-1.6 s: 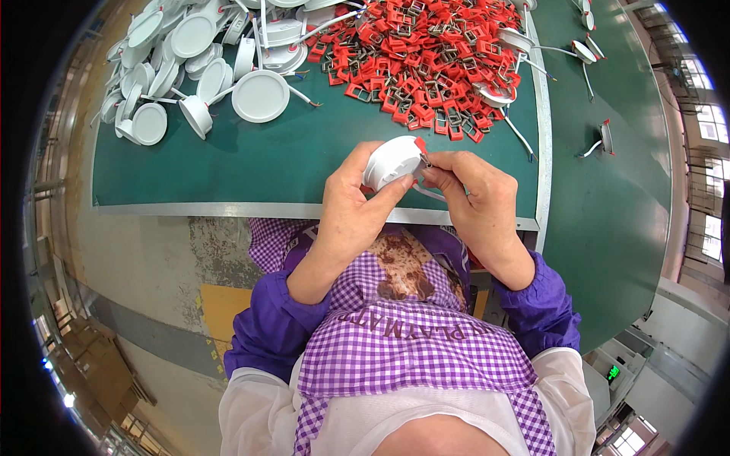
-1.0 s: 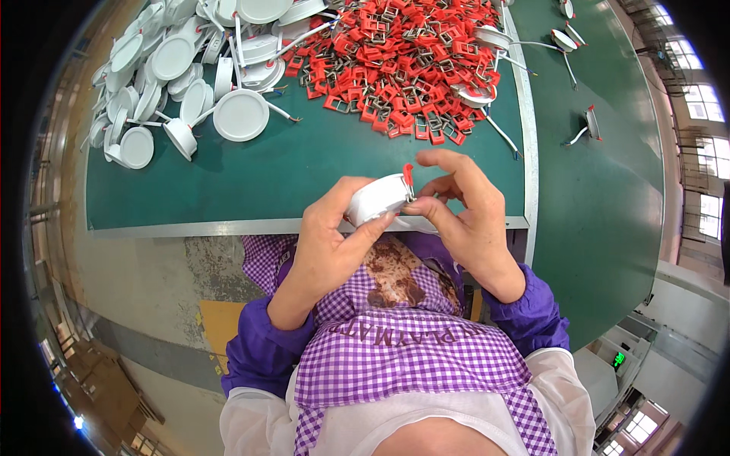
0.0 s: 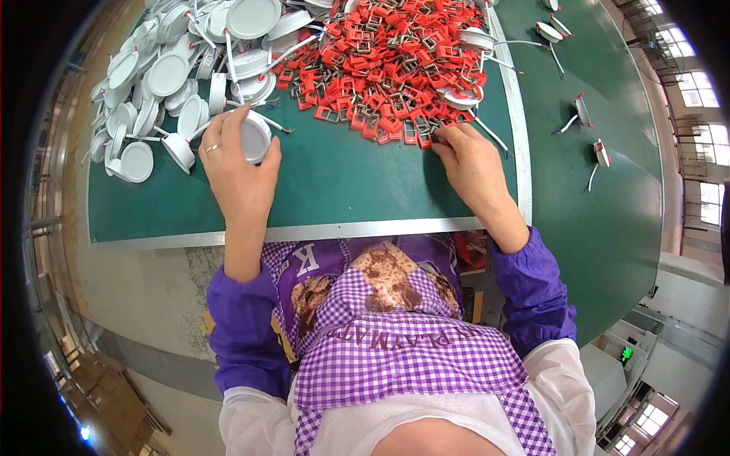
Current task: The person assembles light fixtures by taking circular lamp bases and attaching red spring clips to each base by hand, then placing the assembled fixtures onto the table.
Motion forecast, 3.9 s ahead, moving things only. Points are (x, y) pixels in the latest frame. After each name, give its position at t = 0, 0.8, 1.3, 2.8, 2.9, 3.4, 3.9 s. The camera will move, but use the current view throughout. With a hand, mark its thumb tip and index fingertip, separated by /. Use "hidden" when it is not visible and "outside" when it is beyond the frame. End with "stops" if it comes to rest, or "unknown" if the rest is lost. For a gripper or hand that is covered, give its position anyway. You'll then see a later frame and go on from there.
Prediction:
white round lamp base with cable: (251, 137) (362, 181) (366, 184) (360, 205) (359, 206) (364, 238) (360, 248)
red spring clip: (436, 138) (430, 155) (402, 164) (396, 190) (395, 190) (380, 233) (377, 242)
left hand: (267, 141)/(240, 107) (356, 181)/(353, 157) (374, 188)/(357, 163) (368, 215)/(357, 183) (365, 217)/(353, 183) (372, 255)/(367, 199) (368, 277)/(365, 231)
right hand: (437, 147)/(441, 137) (445, 163)/(440, 156) (416, 176)/(416, 162) (413, 192)/(413, 165) (395, 217)/(397, 179) (380, 226)/(375, 211) (378, 244)/(389, 240)

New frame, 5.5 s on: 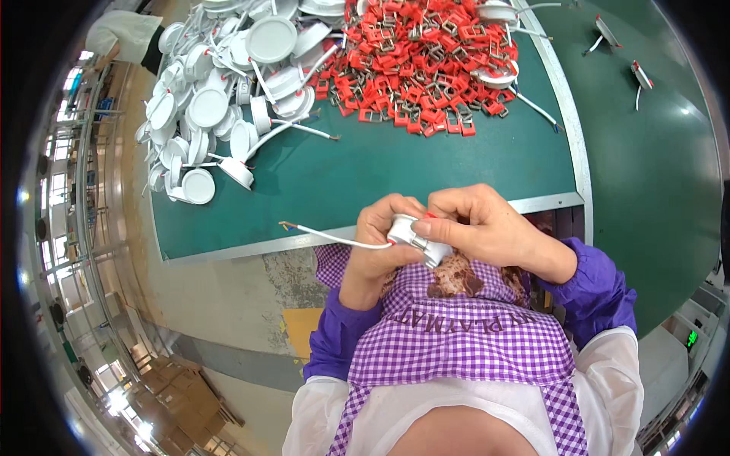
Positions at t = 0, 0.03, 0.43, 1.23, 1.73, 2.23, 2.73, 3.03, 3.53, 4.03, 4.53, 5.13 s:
white round lamp base with cable: (417, 239) (416, 241) (417, 289) (420, 196) (405, 200) (404, 193) (407, 199) (423, 218) (592, 122) (628, 145) stops
white round lamp base with cable: (236, 173) (236, 173) (236, 173) (236, 173) (236, 173) (236, 173) (236, 173) (236, 173) (258, 185) (279, 196) (415, 177) (423, 178)
red spring clip: hidden hidden hidden hidden (466, 132) (419, 176) (419, 177) (444, 193) (596, 123) (620, 131) stops
red spring clip: hidden hidden hidden hidden hidden hidden hidden hidden hidden (476, 134) (458, 140) (442, 157)
left hand: (422, 260)/(419, 220) (423, 260)/(418, 221) (442, 243)/(439, 215) (420, 198)/(409, 173) (411, 202)/(401, 182) (436, 183)/(424, 170) (446, 198)/(432, 179) (454, 222)/(443, 199) (290, 167)/(252, 150) (278, 196)/(255, 181) (419, 181)/(410, 164) (443, 184)/(426, 164)
right hand: (417, 231)/(443, 241) (416, 229)/(444, 243) (446, 216)/(471, 236) (488, 156)/(492, 157) (474, 113)/(482, 112) (452, 182)/(450, 168) (452, 186)/(453, 165) (462, 207)/(458, 167) (606, 117)/(608, 93) (476, 138)/(480, 118) (458, 154)/(460, 142) (456, 176)/(455, 165)

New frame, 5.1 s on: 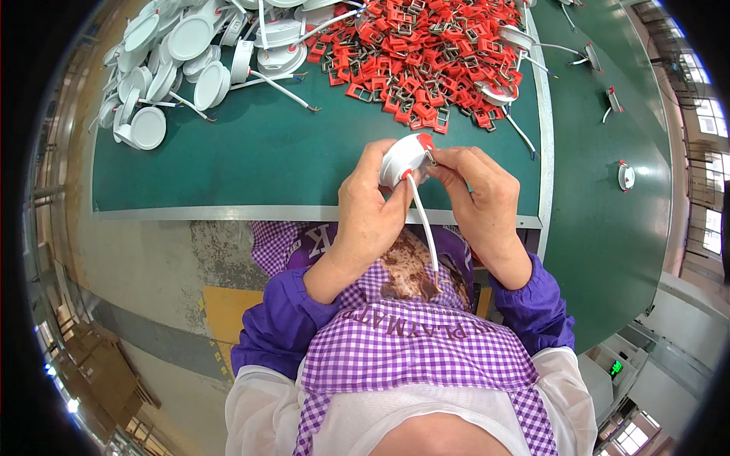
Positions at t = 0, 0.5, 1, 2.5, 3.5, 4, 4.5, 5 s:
white round lamp base with cable: (404, 161) (409, 167) (431, 189) (396, 173) (398, 190) (559, 148) (617, 140) (617, 140)
white round lamp base with cable: (211, 85) (211, 85) (211, 85) (211, 85) (211, 85) (211, 85) (256, 93) (353, 147)
red spring clip: (427, 145) (431, 146) (455, 168) (366, 198) hidden hidden hidden hidden
red spring clip: (441, 120) (441, 120) (441, 120) (426, 153) (432, 168) (588, 155) hidden hidden
left hand: (417, 173)/(403, 149) (412, 179)/(405, 149) (432, 207)/(429, 172) (407, 182)/(394, 155) (412, 203)/(405, 179) (320, 122)/(308, 76) (251, 107)/(249, 73) (346, 148)/(343, 127)
right hand: (435, 168)/(438, 156) (439, 168)/(444, 157) (450, 195)/(460, 151) (439, 163)/(440, 154) (434, 191)/(441, 154) (568, 161)/(575, 144) (444, 95)/(442, 76) (444, 111)/(455, 108)

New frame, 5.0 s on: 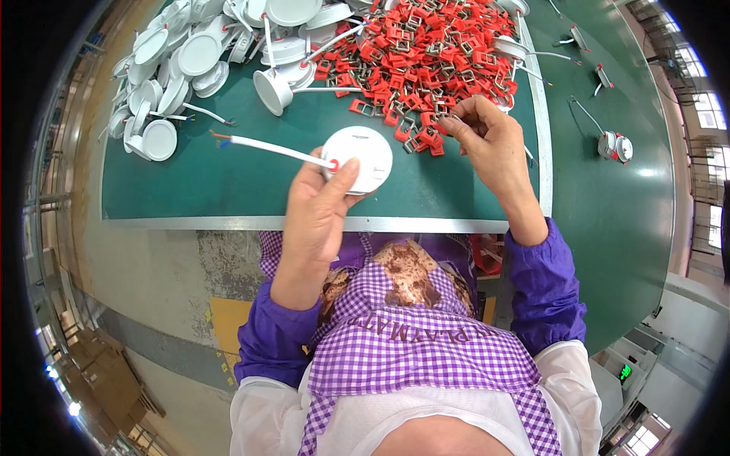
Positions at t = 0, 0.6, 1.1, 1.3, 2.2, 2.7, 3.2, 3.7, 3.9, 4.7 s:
white round lamp base with cable: (357, 160) (386, 169) (403, 191) (412, 202) (395, 195) (395, 182) (401, 183) (405, 189) (409, 188) (566, 150)
red spring clip: (445, 123) (410, 147) (427, 172) (435, 186) hidden hidden hidden hidden hidden hidden
red spring clip: hidden hidden hidden hidden (478, 128) (422, 167) (424, 165) (430, 174) (431, 170) (586, 152)
left hand: (350, 160)/(347, 141) (402, 172)/(391, 151) (411, 208)/(405, 184) (416, 219)/(411, 197) (390, 190)/(389, 169) (411, 192)/(399, 170) (412, 191)/(404, 168) (418, 203)/(410, 181) (419, 201)/(412, 181) (360, 138)/(330, 95)
right hand: (443, 123)/(452, 120) (422, 167)/(422, 155) (431, 196)/(436, 151) (439, 204)/(439, 162) (469, 130)/(471, 130) (432, 187)/(434, 176) (428, 185)/(433, 176) (436, 193)/(439, 186) (433, 192)/(438, 180) (562, 161)/(569, 143)

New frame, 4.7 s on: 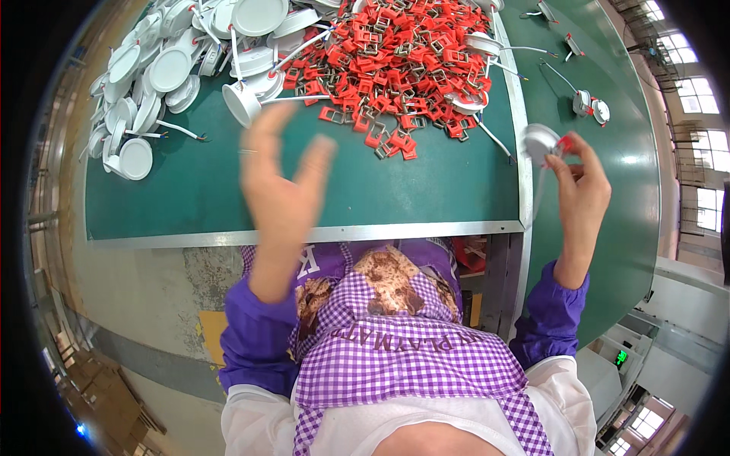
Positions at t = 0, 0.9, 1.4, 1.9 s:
white round lamp base with cable: (542, 145) (561, 96) stops
white round lamp base with cable: (242, 103) (314, 146) (305, 74) (351, 149)
red spring clip: (332, 115) (338, 253) (377, 156) (319, 127)
left hand: (326, 149)/(291, 108) (297, 146)/(304, 130) (310, 81)/(277, 71) (329, 154)/(330, 134)
right hand: (540, 156)/(547, 136) (419, 134)/(424, 132) (392, 163)/(391, 156) (413, 140)/(417, 137)

